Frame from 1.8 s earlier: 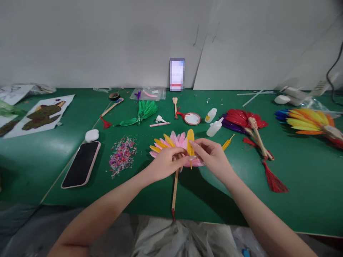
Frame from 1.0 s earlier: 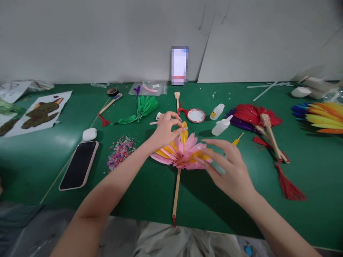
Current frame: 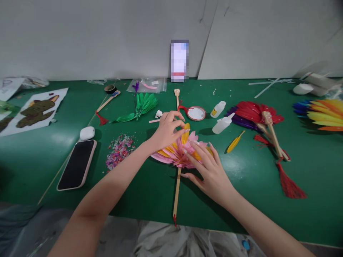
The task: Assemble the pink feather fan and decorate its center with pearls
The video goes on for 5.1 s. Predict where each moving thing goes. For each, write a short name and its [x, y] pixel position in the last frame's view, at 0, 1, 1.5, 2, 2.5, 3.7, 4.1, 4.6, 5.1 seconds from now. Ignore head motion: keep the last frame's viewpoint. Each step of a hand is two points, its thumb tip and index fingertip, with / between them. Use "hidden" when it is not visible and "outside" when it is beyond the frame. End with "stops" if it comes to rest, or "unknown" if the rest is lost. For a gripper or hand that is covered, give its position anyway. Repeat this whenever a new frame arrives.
left hand: [187, 130]/[183, 131] [185, 133]/[181, 135] [188, 125]/[184, 125] [190, 132]/[188, 131] [187, 132]/[185, 133] [189, 137]/[185, 135] [188, 136]/[184, 135] [188, 138]/[184, 137] [187, 138]/[183, 129]

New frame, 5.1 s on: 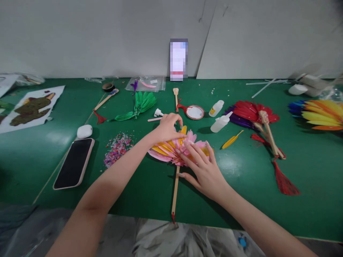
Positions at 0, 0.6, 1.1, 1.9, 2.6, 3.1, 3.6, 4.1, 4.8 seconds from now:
yellow feather: [230, 141] [230, 141] [230, 141] [230, 141] [232, 143] [230, 145] [264, 160] [269, 194] [229, 161]
left hand: [185, 137]/[182, 127] [176, 116]/[180, 118] [160, 120]/[163, 118] [152, 116]/[151, 110] [153, 118]/[153, 111] [153, 119]/[153, 112] [153, 116]/[152, 109] [198, 164]/[195, 164] [189, 154]/[183, 166]
right hand: [180, 173]/[178, 153] [183, 165]/[178, 153] [189, 156]/[180, 152] [232, 131]/[242, 142] [242, 132]/[242, 145] [227, 137]/[227, 143] [240, 142]/[247, 155] [225, 160]/[242, 181] [220, 136]/[221, 155]

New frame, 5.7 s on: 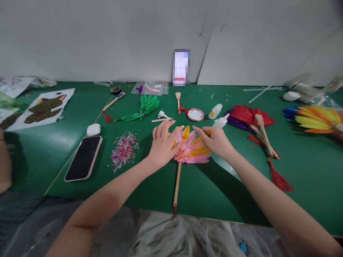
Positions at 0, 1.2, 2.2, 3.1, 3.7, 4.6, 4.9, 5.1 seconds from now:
left hand: [182, 141]/[182, 128] [178, 136]/[180, 127] [187, 147]/[186, 133] [185, 146]/[185, 131] [158, 118]/[162, 115] [204, 134]/[200, 136] [203, 136]/[199, 137] [203, 136]/[198, 138]
right hand: [195, 129]/[207, 140] [188, 131]/[199, 143] [187, 134]/[198, 135] [207, 149]/[204, 139] [177, 178]/[179, 150] [177, 178]/[174, 154] [178, 176]/[175, 153] unknown

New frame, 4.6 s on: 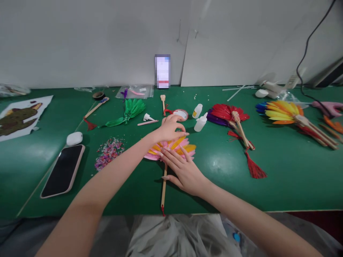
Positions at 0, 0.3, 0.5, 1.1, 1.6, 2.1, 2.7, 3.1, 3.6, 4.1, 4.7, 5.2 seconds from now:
left hand: [188, 134]/[185, 136] [187, 136]/[184, 137] [187, 136]/[183, 138] [187, 137]/[182, 139] [175, 127]/[172, 127] [175, 131]/[173, 133] [175, 130]/[174, 132] [175, 128]/[173, 130] [148, 122]/[150, 120] [130, 132]/[134, 130] [136, 154]/[134, 146] [139, 142]/[137, 148]

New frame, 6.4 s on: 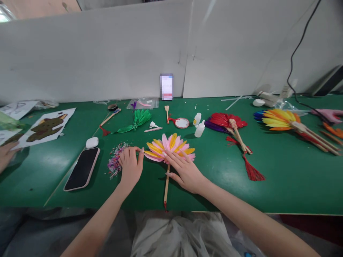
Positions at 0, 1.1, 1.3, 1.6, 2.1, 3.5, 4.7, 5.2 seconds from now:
pink feather fan with wooden handle: [169, 155] [169, 155] [169, 155] [169, 155] [169, 155] [169, 155] [170, 147] [175, 158]
left hand: [142, 152]/[140, 152] [176, 179]/[176, 157] [179, 177]/[177, 157] [179, 178]/[178, 157] [179, 178]/[178, 157] [153, 178]/[149, 163] [167, 174]/[163, 175] [179, 192]/[179, 173]
right hand: [168, 174]/[163, 156] [188, 148]/[190, 152] [189, 148]/[192, 154] [190, 149]/[195, 157] [190, 154]/[197, 162] [161, 173]/[158, 152] [186, 181]/[181, 179] [185, 177]/[177, 170]

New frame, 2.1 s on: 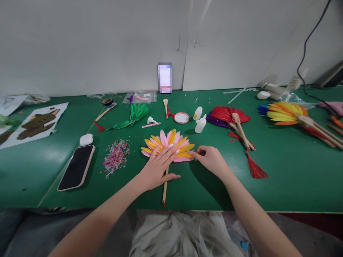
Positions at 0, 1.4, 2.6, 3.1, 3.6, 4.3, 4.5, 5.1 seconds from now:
pink feather fan with wooden handle: [168, 153] [168, 153] [168, 145] [174, 156] stops
left hand: [178, 177]/[178, 154] [151, 178]/[146, 162] [165, 174]/[161, 175] [179, 192]/[179, 172] [173, 196]/[168, 202] [184, 187]/[175, 196] [173, 166]/[174, 170] [147, 127]/[145, 124]
right hand: [190, 151]/[197, 160] [159, 172]/[156, 150] [186, 182]/[180, 179] [184, 177]/[177, 168] [180, 173]/[179, 172] [216, 126]/[217, 139] [204, 131]/[212, 125] [196, 128]/[199, 124]

